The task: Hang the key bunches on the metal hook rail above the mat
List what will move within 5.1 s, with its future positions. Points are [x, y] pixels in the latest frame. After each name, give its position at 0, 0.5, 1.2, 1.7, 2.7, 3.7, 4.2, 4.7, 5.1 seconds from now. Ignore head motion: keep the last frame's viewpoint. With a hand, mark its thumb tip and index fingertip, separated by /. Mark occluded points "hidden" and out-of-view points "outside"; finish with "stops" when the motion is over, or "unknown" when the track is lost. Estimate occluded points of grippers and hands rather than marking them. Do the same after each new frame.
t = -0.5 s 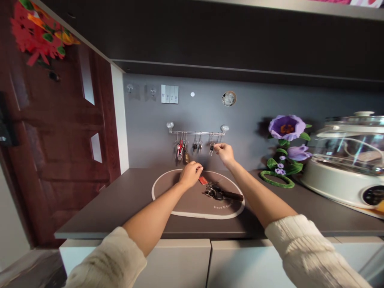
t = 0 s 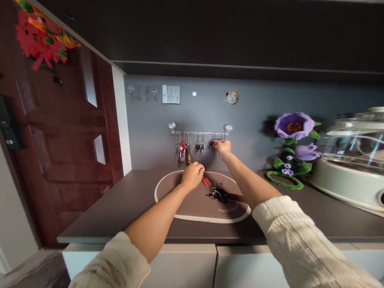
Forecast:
key bunch with black oval fob: [215, 191] [215, 191] [215, 191] [215, 191] [214, 181] [210, 179] [219, 164] [219, 152] [215, 151]
left hand: [203, 168]/[205, 171] [204, 170]/[206, 171] [206, 180]/[208, 181] [206, 182]/[208, 183] [211, 177]/[212, 176] [208, 169]/[208, 170] [207, 172]/[208, 174] stops
right hand: [214, 141]/[213, 143] [215, 146]/[215, 148] [215, 183]/[216, 182] [214, 188]/[214, 187] [212, 174]/[215, 174] [212, 171]/[212, 172] [221, 156]/[221, 157] [220, 142]/[221, 143] [218, 144]/[219, 144]

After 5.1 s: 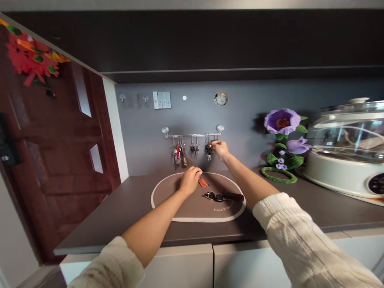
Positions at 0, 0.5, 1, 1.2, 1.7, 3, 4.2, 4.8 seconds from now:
key bunch with dark brown strap: [222, 198] [222, 198] [222, 198] [222, 198] [217, 198] [206, 184] [218, 155] [215, 155]
left hand: [200, 171]/[203, 174] [200, 172]/[203, 174] [201, 175]/[202, 177] [201, 177]/[201, 179] [201, 181]/[201, 183] [205, 175]/[204, 177] [201, 173]/[203, 177] [200, 172]/[201, 176]
right hand: [211, 144]/[212, 144] [212, 147]/[213, 148] [210, 155]/[212, 157] [211, 170]/[212, 169] [213, 194]/[211, 193] [208, 176]/[208, 177] [218, 145]/[220, 146] [216, 147]/[218, 146]

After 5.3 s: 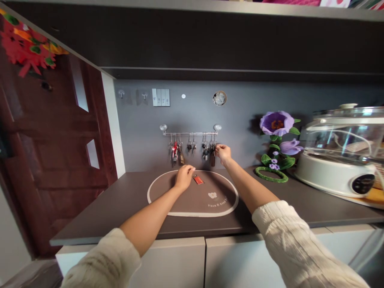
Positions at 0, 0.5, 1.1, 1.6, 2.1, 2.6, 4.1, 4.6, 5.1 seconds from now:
key bunch with red tag: [198, 180] [198, 180] [196, 178] [195, 180] [194, 181] [194, 180] [218, 148] [218, 147] [215, 149]
left hand: [194, 168]/[195, 171] [190, 172]/[193, 172] [188, 175]/[191, 175] [189, 175]/[192, 176] [193, 173]/[196, 175] [193, 173]/[195, 175] [197, 172]/[198, 175] [197, 172]/[198, 176] [195, 172]/[194, 163]

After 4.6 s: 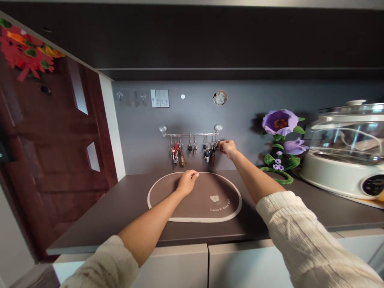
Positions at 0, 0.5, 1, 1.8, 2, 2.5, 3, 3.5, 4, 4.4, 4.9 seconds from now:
key bunch with black oval fob: [206, 154] [206, 154] [206, 154] [206, 154] [206, 154] [207, 147] [210, 145] [210, 140] [209, 140] [205, 182] [205, 182]
key bunch with dark brown strap: [212, 156] [212, 156] [212, 156] [212, 156] [212, 156] [211, 148] [210, 151] [214, 146] [216, 146] [212, 188] [212, 188]
key bunch with red tag: [220, 148] [216, 149] [215, 149] [215, 149] [215, 149] [215, 145] [215, 144] [216, 138] [215, 137] [207, 169] hidden
key bunch with red charm and pink loop: [175, 152] [175, 152] [175, 152] [175, 152] [175, 152] [175, 148] [171, 144] [174, 146] [181, 143] [178, 184] [178, 184]
key bunch with brown pendant: [182, 158] [182, 158] [182, 158] [182, 158] [182, 158] [180, 150] [176, 147] [180, 143] [184, 138] [176, 191] [176, 191]
left hand: [198, 174]/[199, 178] [196, 175]/[194, 165] [187, 192]/[173, 161] [182, 160]/[163, 150] [187, 154]/[166, 147] [180, 153]/[168, 146] [178, 148]/[165, 139] [178, 144]/[175, 140] [184, 145]/[184, 133] [187, 180]/[186, 168] [186, 150]/[184, 151]
right hand: [219, 144]/[219, 144] [217, 152]/[217, 148] [203, 191]/[209, 162] [207, 159]/[226, 148] [202, 152]/[223, 145] [206, 149]/[218, 141] [208, 146]/[219, 139] [209, 141]/[214, 133] [207, 142]/[210, 134] [205, 174]/[203, 161] [189, 150]/[197, 147]

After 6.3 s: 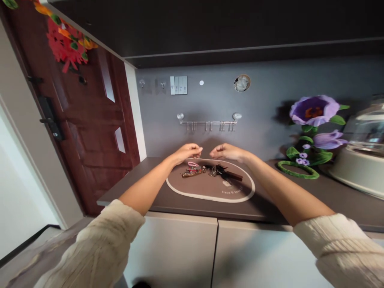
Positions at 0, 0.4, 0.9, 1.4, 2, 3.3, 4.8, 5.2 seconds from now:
key bunch with brown pendant: [191, 174] [191, 174] [191, 174] [191, 174] [191, 174] [191, 170] [192, 162] [195, 160]
left hand: [203, 150]/[201, 154] [189, 141]/[188, 158] [183, 148]/[181, 165] [184, 146]/[181, 161] [199, 164]/[202, 165] [194, 156]/[195, 159] [194, 151]/[196, 152] [196, 153]/[196, 152]
right hand: [211, 156]/[211, 157] [219, 141]/[219, 159] [222, 151]/[224, 168] [221, 149]/[221, 167] [210, 158]/[207, 156] [208, 163]/[204, 162] [203, 159]/[202, 160] [203, 158]/[202, 158]

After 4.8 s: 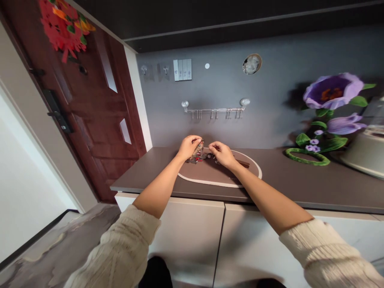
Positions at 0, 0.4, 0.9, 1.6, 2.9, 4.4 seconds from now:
key bunch with brown pendant: [199, 150] [202, 148] [204, 151] [203, 141] [193, 125] [193, 131]
left hand: [200, 140]/[202, 140] [202, 141]/[203, 140] [205, 143]/[205, 142] [199, 135]/[200, 135] [186, 139]/[188, 141] [200, 144]/[202, 145]
right hand: [210, 147]/[209, 148] [210, 146]/[209, 147] [208, 147]/[207, 146] [208, 136]/[207, 138] [197, 120]/[195, 122] [211, 148]/[209, 148]

